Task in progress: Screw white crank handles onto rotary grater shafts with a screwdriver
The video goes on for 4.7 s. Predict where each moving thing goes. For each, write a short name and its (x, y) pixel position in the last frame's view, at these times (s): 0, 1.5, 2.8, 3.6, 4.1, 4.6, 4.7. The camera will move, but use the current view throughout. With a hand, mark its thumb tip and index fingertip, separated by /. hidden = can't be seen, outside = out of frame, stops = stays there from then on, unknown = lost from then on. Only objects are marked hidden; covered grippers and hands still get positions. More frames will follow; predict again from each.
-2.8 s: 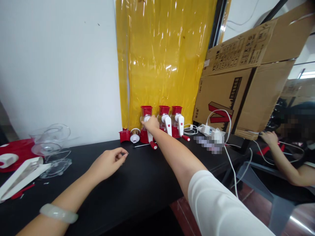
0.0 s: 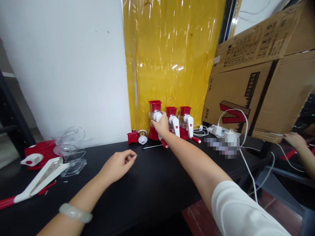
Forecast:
red grater base with white knob: (154, 134) (136, 173) (140, 173) (143, 171) (127, 164) (118, 153) (118, 152)
clear plastic grater housing: (155, 116) (133, 142) (140, 144) (139, 141) (120, 134) (106, 126) (105, 126)
red food pusher: (155, 106) (131, 125) (140, 127) (138, 105) (148, 109) (143, 126) (140, 129)
white crank handle with red grip: (161, 136) (117, 179) (114, 174) (114, 156) (99, 145) (85, 140) (85, 139)
perforated metal grater drum: hidden (136, 140) (141, 143) (139, 143) (120, 135) (107, 129) (106, 129)
left hand: (136, 158)/(136, 159) (140, 156)/(134, 139) (125, 158)/(127, 137) (124, 156)/(125, 139) (107, 146)/(106, 135) (95, 141)/(89, 131) (94, 142)/(89, 130)
right hand: (153, 121)/(162, 112) (134, 145)/(141, 128) (152, 136)/(152, 141) (132, 100)/(136, 101) (146, 106)/(145, 105) (139, 124)/(139, 124) (137, 128)/(137, 127)

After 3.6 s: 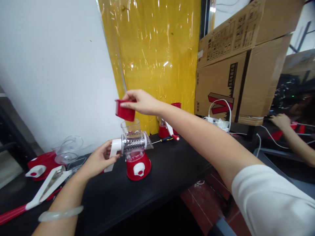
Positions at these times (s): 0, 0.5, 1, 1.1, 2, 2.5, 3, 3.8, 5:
red grater base with white knob: (138, 167) (125, 163) (116, 154) (116, 153) (111, 157) (111, 157) (119, 160) (136, 167) (135, 168)
clear plastic grater housing: (134, 141) (115, 137) (101, 132) (101, 132) (100, 133) (99, 132) (112, 135) (132, 140) (134, 141)
red food pusher: (125, 109) (138, 111) (136, 128) (134, 130) (127, 143) (128, 144) stops
white crank handle with red grip: (112, 157) (97, 150) (83, 147) (83, 146) (82, 145) (80, 145) (93, 148) (114, 154) (117, 146)
perforated metal grater drum: (134, 143) (116, 138) (102, 135) (102, 134) (102, 135) (101, 134) (114, 137) (133, 142) (135, 142)
left hand: (121, 157)/(121, 142) (104, 150)/(102, 140) (93, 146)/(86, 138) (92, 147)/(86, 138) (90, 147)/(83, 139) (89, 147)/(83, 140) unknown
right hand: (120, 105)/(124, 106) (136, 108)/(135, 108) (133, 125)/(133, 125) (132, 130)/(132, 129) (128, 144)/(122, 140) (128, 145)/(125, 142) (132, 138)/(129, 136) (137, 147)/(136, 141) (136, 153)/(136, 146)

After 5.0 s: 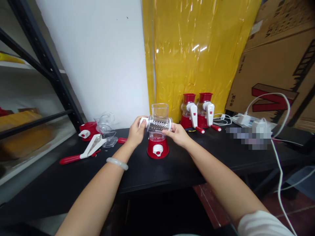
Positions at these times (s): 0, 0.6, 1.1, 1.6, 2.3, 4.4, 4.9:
clear plastic grater housing: (159, 123) (159, 122) (160, 121) (168, 119) (160, 123) stops
white crank handle with red grip: (143, 125) (144, 124) (143, 124) (139, 131) (134, 141) (134, 151) (137, 149)
perforated metal grater drum: (160, 125) (160, 124) (161, 124) (170, 121) (167, 125) (164, 122) (165, 121)
right hand: (161, 134)/(160, 128) (162, 132)/(161, 127) (162, 132)/(160, 128) (172, 126)/(170, 122) (173, 125)/(170, 128) (171, 115)/(170, 115) unknown

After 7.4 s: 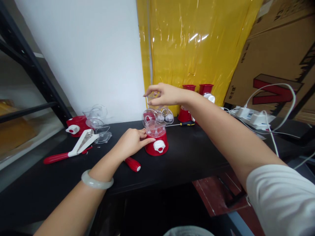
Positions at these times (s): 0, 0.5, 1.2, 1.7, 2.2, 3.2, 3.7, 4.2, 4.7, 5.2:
red grater base with white knob: (157, 145) (158, 146) (158, 144) (158, 140) (158, 141) (92, 141) (49, 141) (53, 142) (57, 143) (55, 144)
clear plastic grater housing: (157, 117) (156, 117) (159, 112) (184, 118) (180, 131) (175, 131) (176, 132) (174, 132) (169, 130) (165, 127)
white crank handle with red grip: (132, 163) (132, 163) (132, 163) (132, 163) (132, 163) (132, 163) (132, 163) (132, 163) (132, 163) (131, 150)
left hand: (155, 140)/(153, 141) (155, 140)/(154, 139) (156, 140)/(154, 139) (155, 140)/(153, 137) (156, 139)/(151, 119) unknown
right hand: (151, 105)/(146, 99) (154, 106)/(144, 93) (157, 98)/(151, 91) (187, 104)/(180, 95) (181, 122)/(176, 111) (175, 122)/(174, 110) (175, 122)/(175, 111) (173, 122)/(172, 110) (167, 123)/(170, 111) (166, 119)/(169, 115)

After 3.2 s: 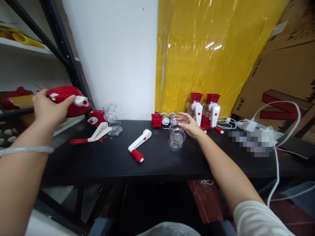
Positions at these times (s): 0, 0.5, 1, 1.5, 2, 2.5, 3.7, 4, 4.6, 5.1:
red grater base with white knob: (107, 131) (78, 126) (80, 128) (82, 129) stops
clear plastic grater housing: (177, 133) (177, 134) (175, 133) (172, 131) (168, 129) (166, 128) (162, 127) stops
white crank handle with red grip: (138, 144) (138, 144) (138, 144) (138, 144) (138, 143) (137, 142) (143, 135) (143, 131) (148, 131) (150, 131)
black and yellow screwdriver: hidden hidden hidden hidden hidden hidden (184, 131) (186, 131) (184, 118) (179, 119)
right hand: (178, 125)/(179, 114) (178, 125)/(179, 116) (176, 125)/(177, 115) (171, 126)/(175, 115) (170, 122)/(174, 118) (169, 124)/(174, 120) (189, 130)/(186, 129) (189, 131)/(187, 130) (183, 125)/(184, 121) (172, 121)/(176, 122)

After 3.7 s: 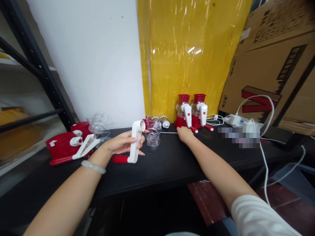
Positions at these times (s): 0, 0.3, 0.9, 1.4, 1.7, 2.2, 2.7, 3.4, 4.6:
white crank handle with red grip: (134, 144) (135, 140) (140, 138) (142, 139) (134, 137) (128, 132) (128, 133) stops
black and yellow screwdriver: (177, 133) (179, 133) (176, 121) (171, 122) (172, 120) (165, 127) (165, 127) (166, 127) (167, 124)
left hand: (138, 140)/(145, 133) (144, 138)/(144, 134) (149, 139)/(144, 137) (150, 140)/(147, 139) (144, 133)/(144, 133) (135, 125)/(136, 122) (135, 128)/(135, 128) (135, 131)/(135, 129) (134, 134)/(136, 130)
right hand: (181, 132)/(179, 131) (182, 133)/(180, 131) (175, 128)/(176, 123) (164, 125)/(168, 126) (168, 124)/(168, 120) (165, 131)/(167, 126) (166, 131)/(169, 127) (168, 130)/(171, 127) (178, 116)/(180, 123)

